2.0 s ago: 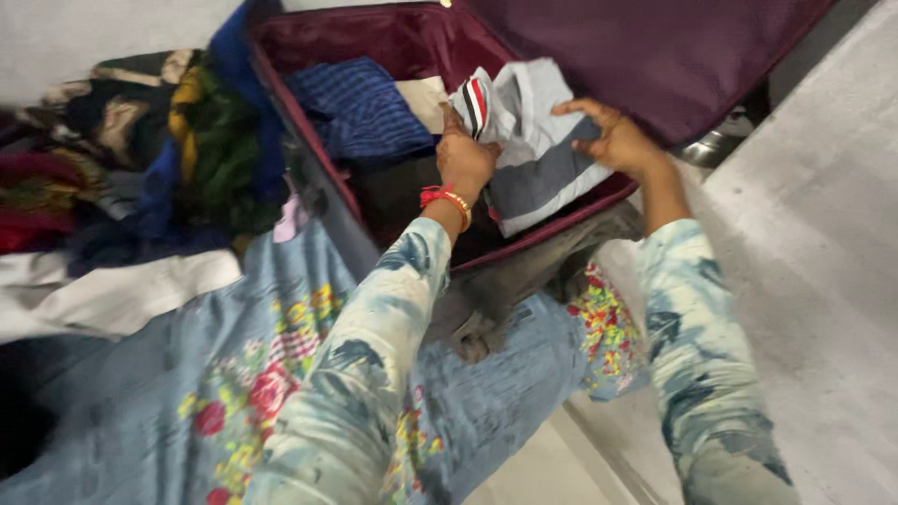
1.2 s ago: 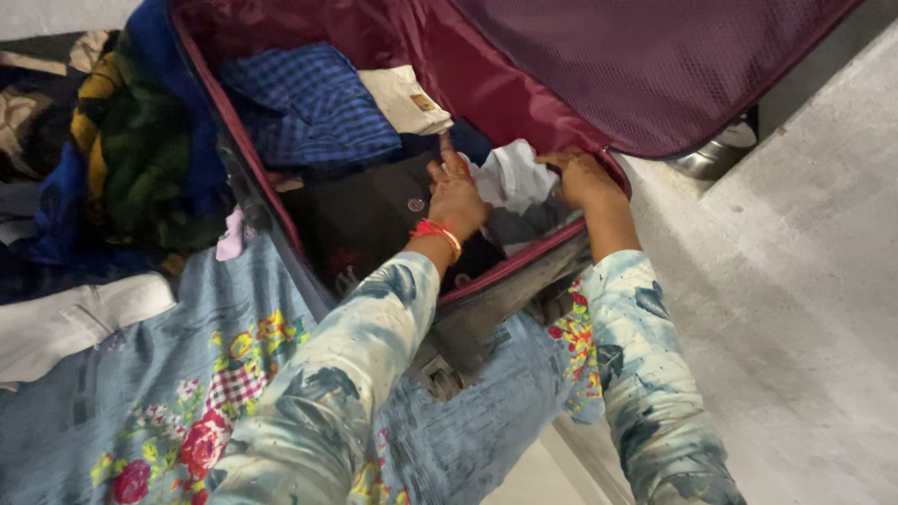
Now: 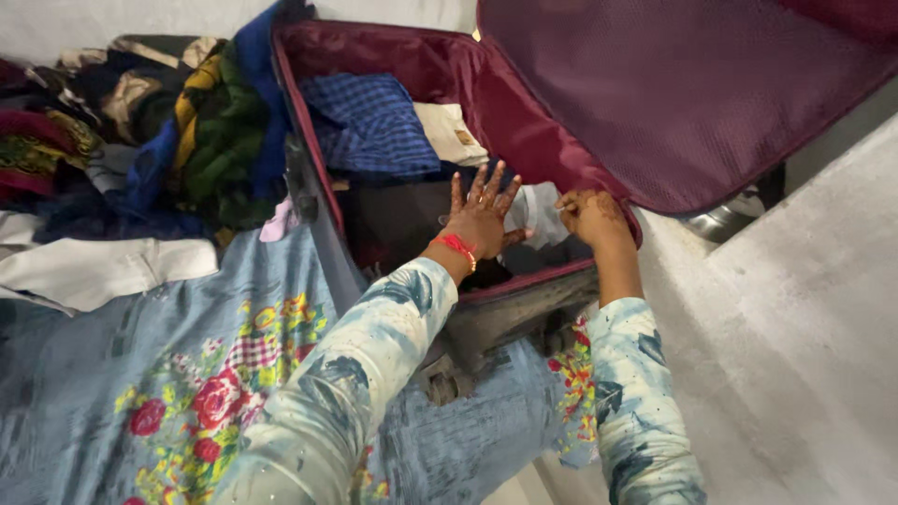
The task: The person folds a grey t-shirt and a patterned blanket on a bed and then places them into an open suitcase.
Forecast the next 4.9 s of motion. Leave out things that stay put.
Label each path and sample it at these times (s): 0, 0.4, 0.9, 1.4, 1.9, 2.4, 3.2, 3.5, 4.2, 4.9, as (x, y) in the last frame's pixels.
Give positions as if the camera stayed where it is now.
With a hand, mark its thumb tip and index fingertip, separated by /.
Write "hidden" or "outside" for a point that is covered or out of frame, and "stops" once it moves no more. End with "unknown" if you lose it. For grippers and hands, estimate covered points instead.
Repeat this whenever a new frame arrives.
grey t-shirt with striped collar: (540, 224) (518, 220) stops
yellow and pink printed garment: (42, 151) (42, 151) (42, 151) (42, 151) (42, 151) (42, 151) (42, 151) (42, 151) (19, 137) outside
left hand: (530, 233)/(517, 178) (467, 208)/(447, 139) (431, 237)/(421, 183) (419, 227)/(414, 182) (402, 245)/(396, 216) (236, 345)/(194, 282) (95, 376)/(43, 338) (77, 342)/(16, 306) (84, 325)/(19, 287) (93, 327)/(50, 295)
right hand: (567, 216)/(564, 202) (559, 202)/(556, 193) (540, 194)/(544, 173) (420, 221)/(430, 191) (431, 202)/(434, 188) (326, 235)/(342, 190) (152, 348)/(138, 326) (101, 302)/(81, 281) (43, 153)/(33, 133) outside

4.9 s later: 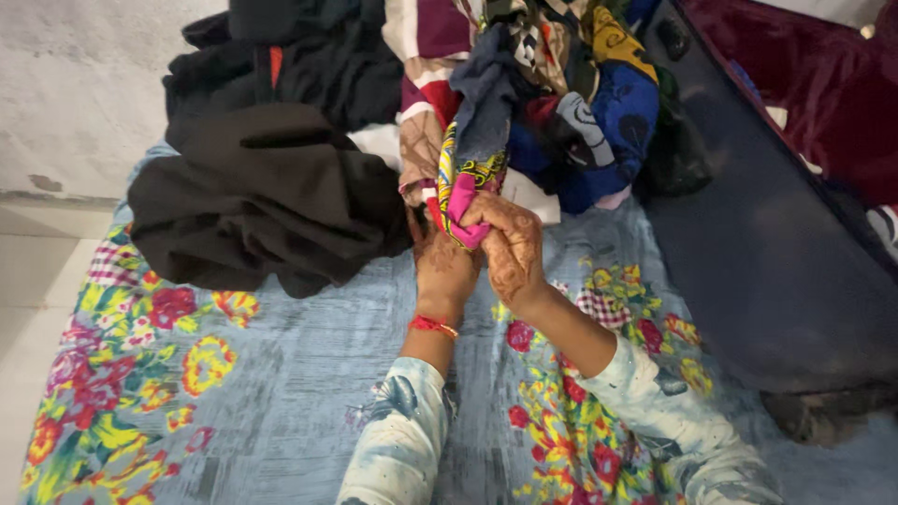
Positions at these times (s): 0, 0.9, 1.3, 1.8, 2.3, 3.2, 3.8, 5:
red, purple and brown patterned cloth: (432, 70) (413, 74) (413, 74) (435, 61) (370, 110) (368, 179) (368, 297) (606, 402)
red, purple and brown patterned cloth: (421, 166) (378, 193) (378, 193) (375, 164) (321, 241) (397, 354) (222, 451) (239, 393)
yellow and pink printed garment: (463, 189) (444, 214) stops
dark blue-grey garment: (484, 91) (477, 88) hidden hidden hidden (522, 116) hidden hidden
left hand: (485, 236)/(474, 195) (492, 233)/(473, 197) (498, 231)/(476, 198) (501, 233)/(472, 196) (493, 232)/(461, 200) (466, 296)/(439, 261) outside/(242, 483) (343, 359)/(293, 301)
right hand: (488, 217)/(477, 221) (479, 119)/(496, 80) (479, 78)/(476, 37) (492, 24)/(503, 26) (529, 68)/(541, 35) (459, 205)/(426, 154) (485, 346)/(464, 312) (717, 372)/(684, 355)

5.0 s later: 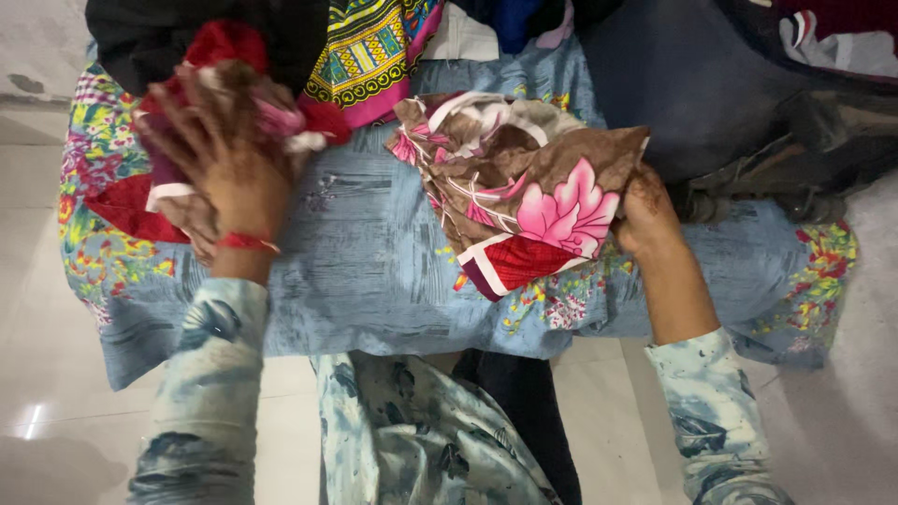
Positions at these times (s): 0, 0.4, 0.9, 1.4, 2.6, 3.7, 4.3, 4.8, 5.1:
red, purple and brown patterned cloth: (522, 189) (527, 187) (603, 188) (540, 179) (467, 150) (401, 145) (436, 62) (427, 186) (417, 181)
red, purple and brown patterned cloth: (210, 147) (210, 134) (173, 155) stops
left hand: (293, 135)/(244, 79) (363, 127)/(336, 96) (454, 202)/(451, 170) (437, 188)/(430, 146) (286, 114)/(255, 58) (303, 211)/(288, 125) (256, 101)/(233, 36) (308, 277)/(298, 255) (437, 238)/(446, 193)
right hand: (613, 154)/(592, 151) (626, 150)/(607, 141) (660, 101)/(641, 86) (553, 67)/(543, 66) (647, 132)/(651, 109) (590, 211)/(591, 143) (651, 130)/(633, 95) (638, 287)/(613, 239) (592, 203)/(594, 180)

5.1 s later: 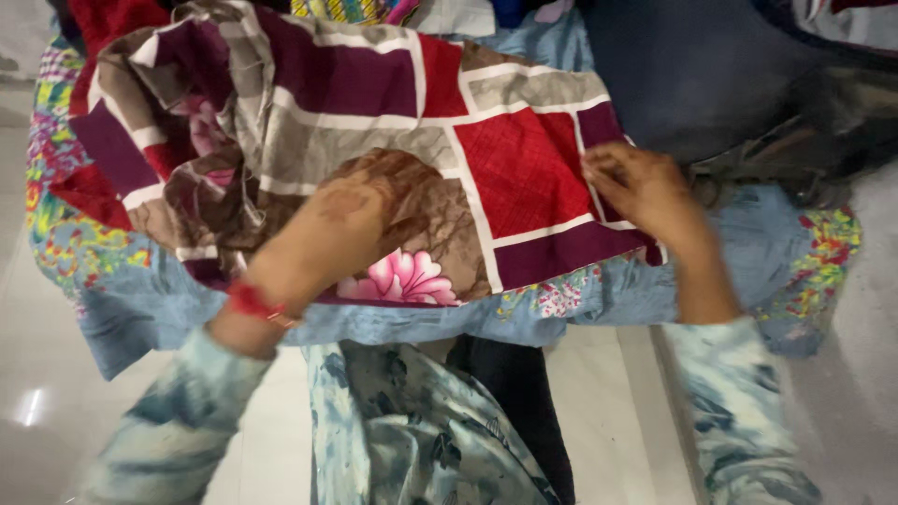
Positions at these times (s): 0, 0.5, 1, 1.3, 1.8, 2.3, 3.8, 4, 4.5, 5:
red, purple and brown patterned cloth: (393, 161) (390, 154) (370, 147) (376, 154) (379, 158) (381, 143) (383, 151) (383, 148) (382, 151) (387, 127)
left hand: (416, 224)/(426, 174) (492, 108)/(498, 92) (486, 44)/(495, 6) (523, 92)/(517, 78) (523, 113)/(512, 60) (509, 70)/(501, 30) (508, 81)/(509, 43) (492, 69)/(496, 30) (515, 88)/(509, 45) (555, 92)/(552, 8)
right hand: (583, 185)/(587, 159) (576, 122)/(586, 117) (537, 76)/(541, 70) (567, 64)/(558, 73) (551, 81)/(549, 70) (598, 47)/(620, 38) (622, 67)/(643, 67) (615, 69)/(633, 68) (623, 62)/(635, 58) (629, 76)/(638, 61)

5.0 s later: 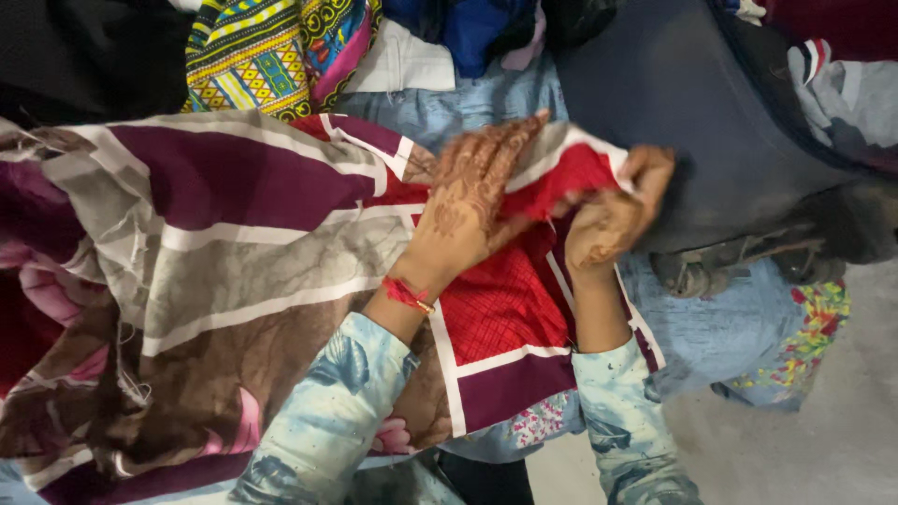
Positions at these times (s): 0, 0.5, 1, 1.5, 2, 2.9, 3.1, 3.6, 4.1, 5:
red, purple and brown patterned cloth: (323, 288) (327, 294) (315, 294) (323, 294) (319, 296) (324, 298) (324, 298) (324, 299) (324, 295) (335, 302)
left hand: (536, 210)/(529, 122) (481, 160)/(499, 132) (521, 193)/(524, 154) (477, 185)/(502, 129) (535, 221)/(547, 178) (508, 197)/(503, 147) (502, 198)/(491, 145) (470, 180)/(478, 153) (475, 161)/(477, 142) (588, 281)/(599, 262)
right hand: (620, 182)/(628, 160) (557, 197)/(543, 210) (529, 200)/(548, 159) (530, 195)/(554, 147) (561, 177)/(546, 158) (544, 203)/(540, 165) (527, 210)/(542, 147) (534, 194)/(529, 172) (563, 206)/(555, 173) (679, 274)/(642, 248)

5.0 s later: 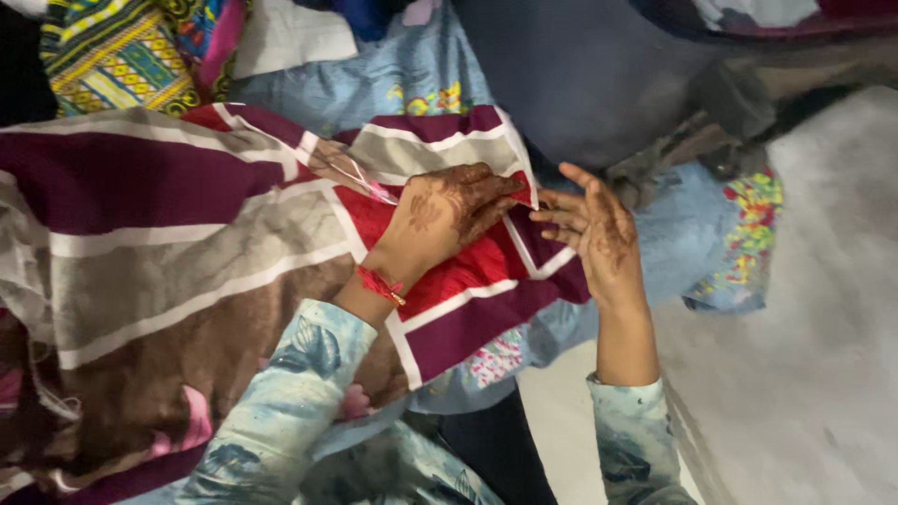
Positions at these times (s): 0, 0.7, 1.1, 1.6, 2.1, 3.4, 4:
red, purple and brown patterned cloth: (267, 281) (277, 299) (284, 295) (283, 273) (292, 277) (318, 298) (340, 296)
left hand: (511, 207)/(518, 186) (502, 284)/(514, 256) (504, 306)/(514, 284) (494, 300)/(503, 270) (350, 282)/(347, 234) (223, 227)/(219, 175) (229, 203)/(183, 137)
right hand: (598, 180)/(567, 166) (599, 270)/(614, 226) (589, 262)/(603, 229) (609, 232)/(611, 235) (548, 237)/(573, 201) (406, 281)/(403, 260) (416, 282)/(406, 271)

